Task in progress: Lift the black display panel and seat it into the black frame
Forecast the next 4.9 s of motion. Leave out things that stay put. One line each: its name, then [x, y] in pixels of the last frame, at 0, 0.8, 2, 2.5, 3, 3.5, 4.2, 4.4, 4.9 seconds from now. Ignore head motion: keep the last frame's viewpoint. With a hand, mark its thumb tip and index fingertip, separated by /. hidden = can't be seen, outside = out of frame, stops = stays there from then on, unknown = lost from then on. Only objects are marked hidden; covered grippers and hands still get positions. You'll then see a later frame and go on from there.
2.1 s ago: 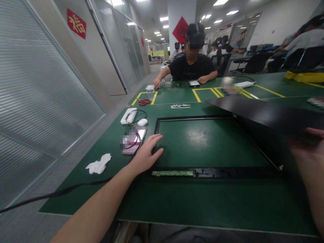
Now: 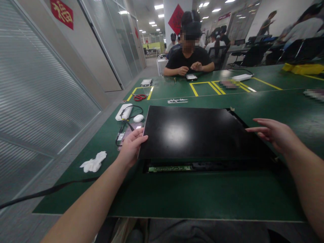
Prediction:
left hand: [151, 137]/[149, 130] [153, 138]/[152, 130] [154, 140]/[154, 134] [155, 143]/[155, 139] stops

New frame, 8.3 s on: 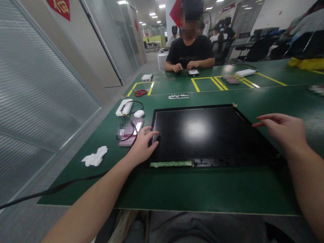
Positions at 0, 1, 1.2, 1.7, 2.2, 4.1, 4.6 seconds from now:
black display panel: [205, 132] [204, 132] [204, 130] [204, 130] [204, 129] [208, 115] [224, 120]
left hand: [156, 142]/[158, 134] [151, 140]/[156, 129] [152, 137]/[154, 125] [151, 136]/[148, 126] [154, 133]/[150, 125] [153, 132]/[153, 117] [155, 132]/[159, 124]
right hand: [262, 123]/[256, 121] [253, 128]/[251, 127] [253, 128]/[250, 127] [254, 128]/[252, 127] [253, 128]/[251, 127] [273, 114]/[263, 111] [291, 118]/[285, 118]

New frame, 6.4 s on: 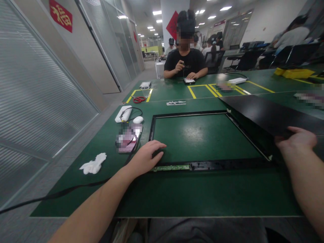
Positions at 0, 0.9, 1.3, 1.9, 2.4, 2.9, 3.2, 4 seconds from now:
black display panel: [273, 115] [268, 115] [266, 114] [265, 115] stops
black cable: [135, 136] [135, 136] [121, 127] [120, 129] [120, 129] [119, 128] [118, 127] [120, 136]
left hand: [162, 153]/[167, 149] [149, 142]/[150, 133] [131, 136]/[129, 127] [118, 137]/[116, 127] [119, 136]/[116, 127] unknown
right hand: [289, 130]/[293, 126] [282, 130]/[286, 126] [283, 129]/[286, 125] [283, 129]/[287, 126] [284, 130]/[287, 125] [285, 130]/[287, 126] [284, 129]/[287, 126] [283, 126]/[287, 126]

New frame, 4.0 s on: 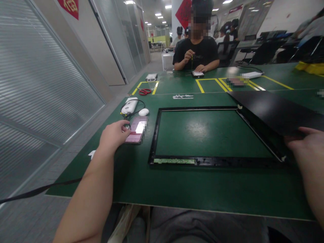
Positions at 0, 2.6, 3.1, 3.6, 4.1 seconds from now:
black display panel: [279, 111] [216, 121] [204, 122] [203, 128] [207, 129]
black cable: [126, 127] [120, 131] stops
left hand: [131, 131]/[130, 124] [153, 129]/[160, 118] [152, 129]/[156, 117] [155, 134]/[155, 125] [158, 137]/[157, 127]
right hand: [301, 126]/[306, 126] [276, 123]/[267, 114] [269, 124]/[266, 114] [266, 122]/[265, 118] [266, 121]/[264, 119]

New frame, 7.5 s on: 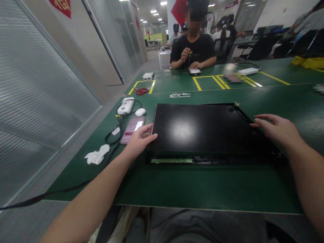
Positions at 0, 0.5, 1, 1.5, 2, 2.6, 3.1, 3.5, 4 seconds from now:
left hand: [159, 135]/[156, 126] [158, 139]/[157, 130] [158, 141]/[157, 132] [159, 141]/[157, 133] [158, 141]/[157, 132] [158, 142]/[160, 133] [158, 142]/[160, 133] [158, 141]/[156, 129] [154, 138]/[157, 129]

